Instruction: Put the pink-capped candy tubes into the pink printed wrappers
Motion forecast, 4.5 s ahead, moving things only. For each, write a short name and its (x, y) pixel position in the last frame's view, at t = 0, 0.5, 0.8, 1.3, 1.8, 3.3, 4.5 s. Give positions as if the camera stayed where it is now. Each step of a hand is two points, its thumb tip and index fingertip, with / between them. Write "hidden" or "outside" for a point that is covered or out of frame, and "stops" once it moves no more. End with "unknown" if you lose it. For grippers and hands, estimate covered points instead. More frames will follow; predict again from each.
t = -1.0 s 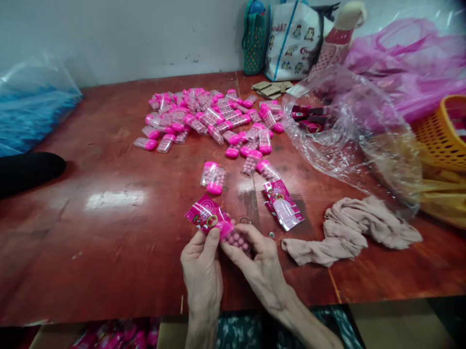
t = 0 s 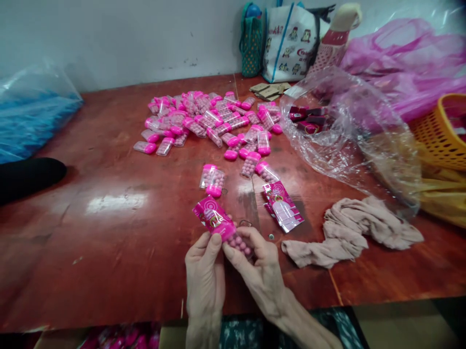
pink-capped candy tube: (236, 240) (238, 240) (234, 240) (242, 246) (235, 245) (237, 248) (227, 255)
pink printed wrapper: (213, 218) (218, 220) (215, 217) (239, 213) (240, 213) (246, 220) (205, 223)
left hand: (221, 233)/(222, 224) (223, 234)/(227, 223) (220, 238)/(222, 221) (242, 242)/(238, 229) (239, 241)/(238, 234) (243, 242)/(235, 228) (207, 227)/(210, 235)
right hand: (228, 248)/(229, 237) (230, 246)/(228, 254) (225, 251)/(222, 247) (248, 223)/(240, 234) (242, 232)/(238, 235) (238, 233)/(237, 237) (229, 271)/(226, 275)

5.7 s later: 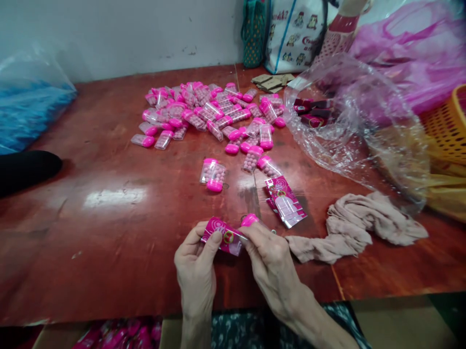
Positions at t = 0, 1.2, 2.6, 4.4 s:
pink-capped candy tube: (252, 224) (256, 228) (248, 238) (250, 247)
pink printed wrapper: (222, 237) (204, 230) (222, 226) (240, 226)
left hand: (220, 234)/(216, 227) (191, 229)/(190, 229) (227, 225)/(230, 225) (244, 238)/(257, 238)
right hand: (245, 237)/(236, 251) (258, 234)/(262, 228) (243, 243)/(243, 230) (233, 249)/(250, 266)

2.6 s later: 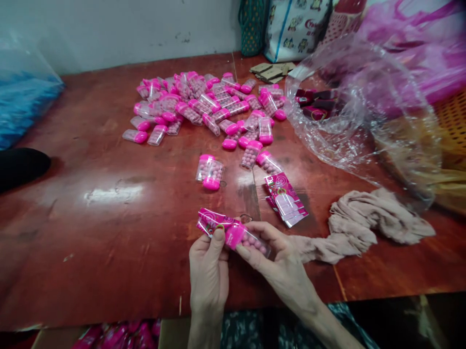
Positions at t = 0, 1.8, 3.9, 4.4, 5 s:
pink-capped candy tube: (247, 240) (249, 250) hidden hidden hidden
pink printed wrapper: (219, 228) (238, 228) hidden hidden hidden
left hand: (224, 227)/(228, 226) (242, 241)/(256, 240) unknown
right hand: (241, 247)/(241, 231) (230, 254)/(249, 269) unknown

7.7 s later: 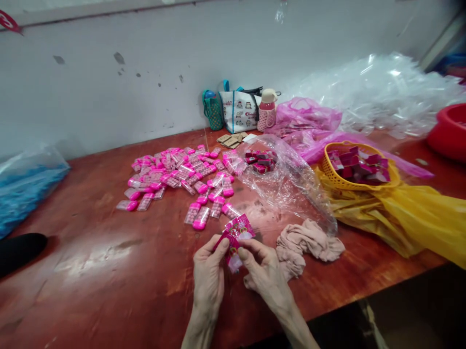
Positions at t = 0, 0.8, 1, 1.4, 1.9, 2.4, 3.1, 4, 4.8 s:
pink-capped candy tube: (202, 218) (202, 218) (202, 218) (202, 218) (199, 219) (198, 250) (196, 270) (206, 268) (208, 264)
pink printed wrapper: (229, 248) (215, 263) (217, 260) (204, 263) (162, 276) (145, 280) (154, 278) (178, 254) (187, 247)
left hand: (231, 241)/(231, 238) (212, 251)/(211, 257) (209, 254)/(203, 250) (199, 266)/(197, 262) (157, 270)/(158, 266) (135, 279)/(140, 270) (147, 276)/(149, 268) (183, 257)/(192, 254) (190, 254)/(204, 248)
right hand: (238, 250)/(234, 249) (224, 257)/(223, 269) (225, 255)/(225, 274) (214, 260)/(213, 273) (200, 236)/(194, 233) (195, 254)/(188, 245) (184, 267)/(190, 267) (194, 271)/(199, 258) (194, 268)/(200, 261)

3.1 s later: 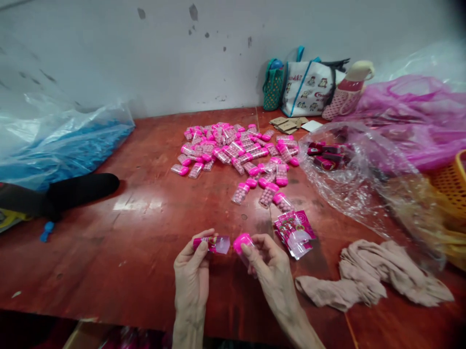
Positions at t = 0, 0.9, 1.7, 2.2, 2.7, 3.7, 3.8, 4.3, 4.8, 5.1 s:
pink-capped candy tube: (247, 249) (258, 251) (263, 248) (259, 249) (259, 243) (266, 252) (267, 253) (269, 254) (268, 250) (266, 249)
pink printed wrapper: (213, 244) (238, 229) (248, 225) (249, 223) (247, 221) (267, 227) (269, 227) (286, 232) (279, 226) (274, 223)
left hand: (208, 240)/(207, 233) (244, 235)/(250, 234) (254, 234)/(264, 232) (253, 231)/(263, 231) (256, 235)/(263, 232) (274, 253)/(274, 241) (276, 254)/(278, 246) (278, 256)/(279, 262) (278, 251)/(278, 253) (273, 244)/(272, 245)
right hand: (245, 245)/(246, 246) (254, 252)/(257, 240) (257, 251)/(258, 244) (254, 258)/(253, 244) (264, 250)/(257, 251) (278, 233)/(271, 244) (279, 234)/(271, 248) (278, 237)/(272, 246) (276, 239)/(264, 244) (271, 243)/(262, 237)

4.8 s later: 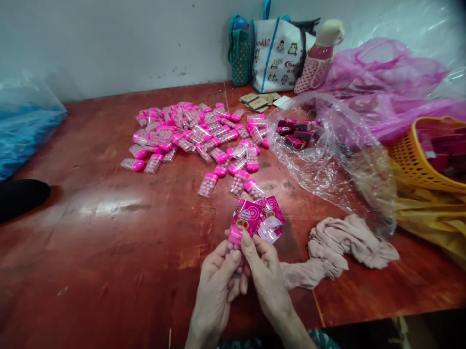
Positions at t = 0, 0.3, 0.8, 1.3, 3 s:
pink-capped candy tube: (235, 248) (234, 246) (225, 251) (232, 252) (225, 301)
pink printed wrapper: (245, 221) (240, 219) (218, 220) (222, 226) (204, 278)
left hand: (243, 250)/(245, 251) (237, 244)/(237, 244) (219, 236)/(227, 233) (230, 241)/(244, 233) (220, 255)/(223, 238)
right hand: (240, 238)/(229, 243) (236, 242)/(228, 235) (232, 253)/(223, 259) (239, 265)/(231, 254) (291, 214)/(285, 222)

